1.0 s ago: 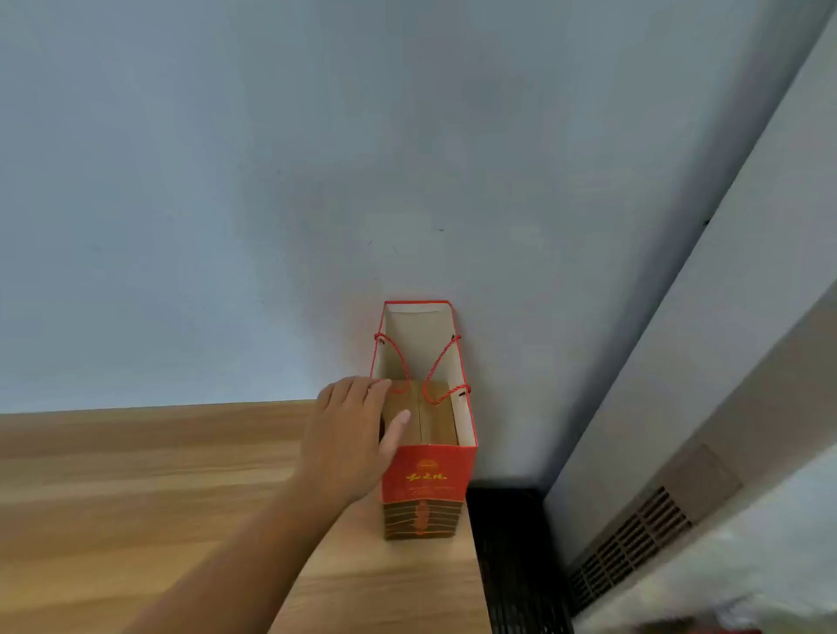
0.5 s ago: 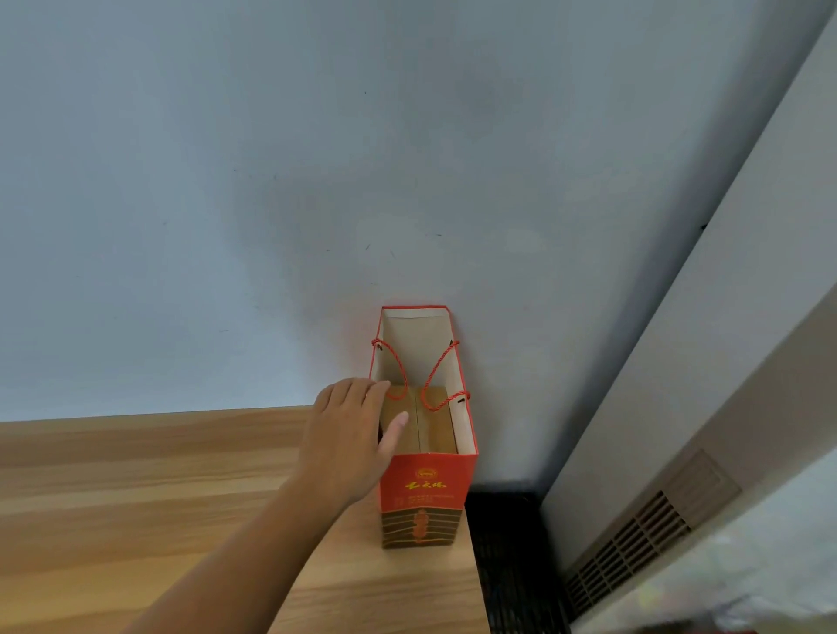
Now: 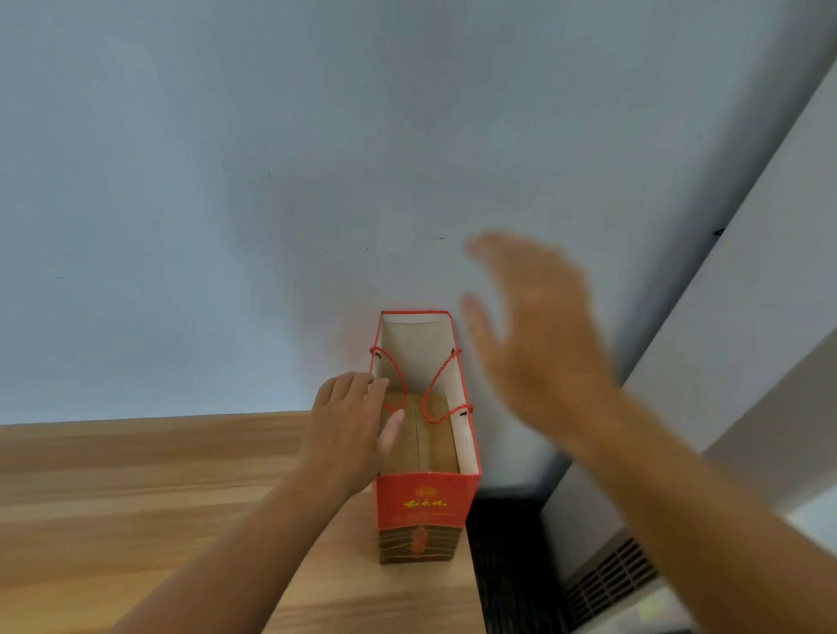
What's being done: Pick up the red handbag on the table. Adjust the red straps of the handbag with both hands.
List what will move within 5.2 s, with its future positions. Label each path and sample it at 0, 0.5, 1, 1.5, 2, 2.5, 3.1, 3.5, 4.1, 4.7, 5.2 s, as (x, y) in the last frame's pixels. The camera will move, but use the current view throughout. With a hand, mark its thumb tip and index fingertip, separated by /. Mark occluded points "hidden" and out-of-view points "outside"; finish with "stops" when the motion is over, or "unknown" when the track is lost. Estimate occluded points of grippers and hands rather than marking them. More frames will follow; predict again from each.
red paper gift bag with rope handles: (422, 442) (422, 442) (419, 433) (421, 429) (437, 427) (430, 432) (426, 429) (400, 428) (365, 481) outside outside

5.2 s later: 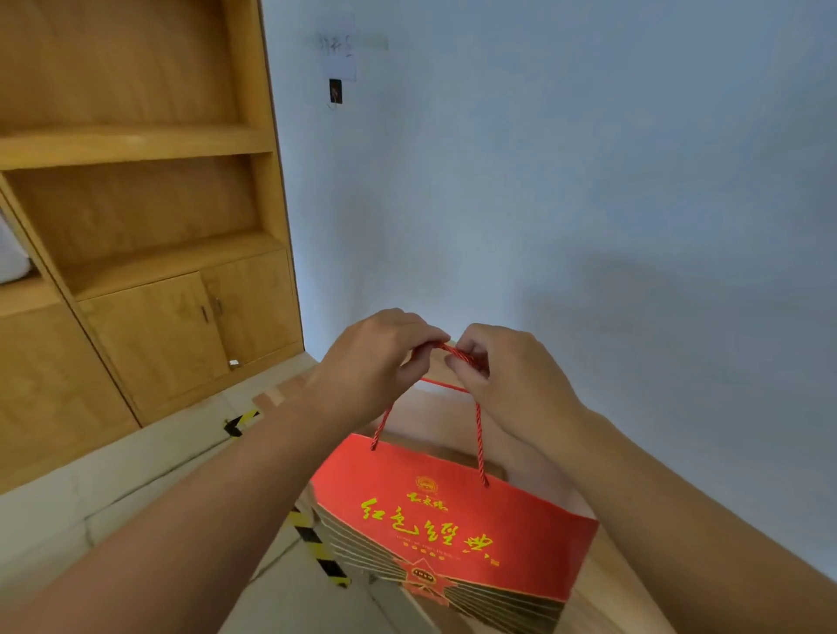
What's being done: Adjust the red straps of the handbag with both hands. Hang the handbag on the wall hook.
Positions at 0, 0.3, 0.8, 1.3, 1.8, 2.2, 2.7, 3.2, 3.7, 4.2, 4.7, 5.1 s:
red paper gift bag with rope handles: (445, 512) (282, 441) (158, 367) (117, 285) (68, 255) (45, 234) (128, 217) (191, 213) (218, 200) (261, 179) (282, 158) (298, 154)
left hand: (426, 347)/(445, 339) (284, 320)/(304, 310) (142, 269)/(158, 263) (91, 224)/(102, 219) (50, 200)/(60, 196) (59, 194)/(70, 194) (138, 190)/(144, 187) (205, 185)/(211, 183) (238, 163)/(244, 162) (278, 152)/(281, 149) (300, 124)/(304, 120) (319, 96)/(320, 93)
right hand: (450, 357)/(453, 361) (290, 319)/(305, 326) (155, 271)/(168, 276) (102, 226)/(112, 227) (66, 206)/(73, 205) (73, 203)/(81, 203) (145, 190)/(154, 194) (217, 188)/(219, 189) (246, 170)/(250, 173) (286, 156)/(288, 158) (306, 128)/(309, 129) (329, 98)/(330, 97)

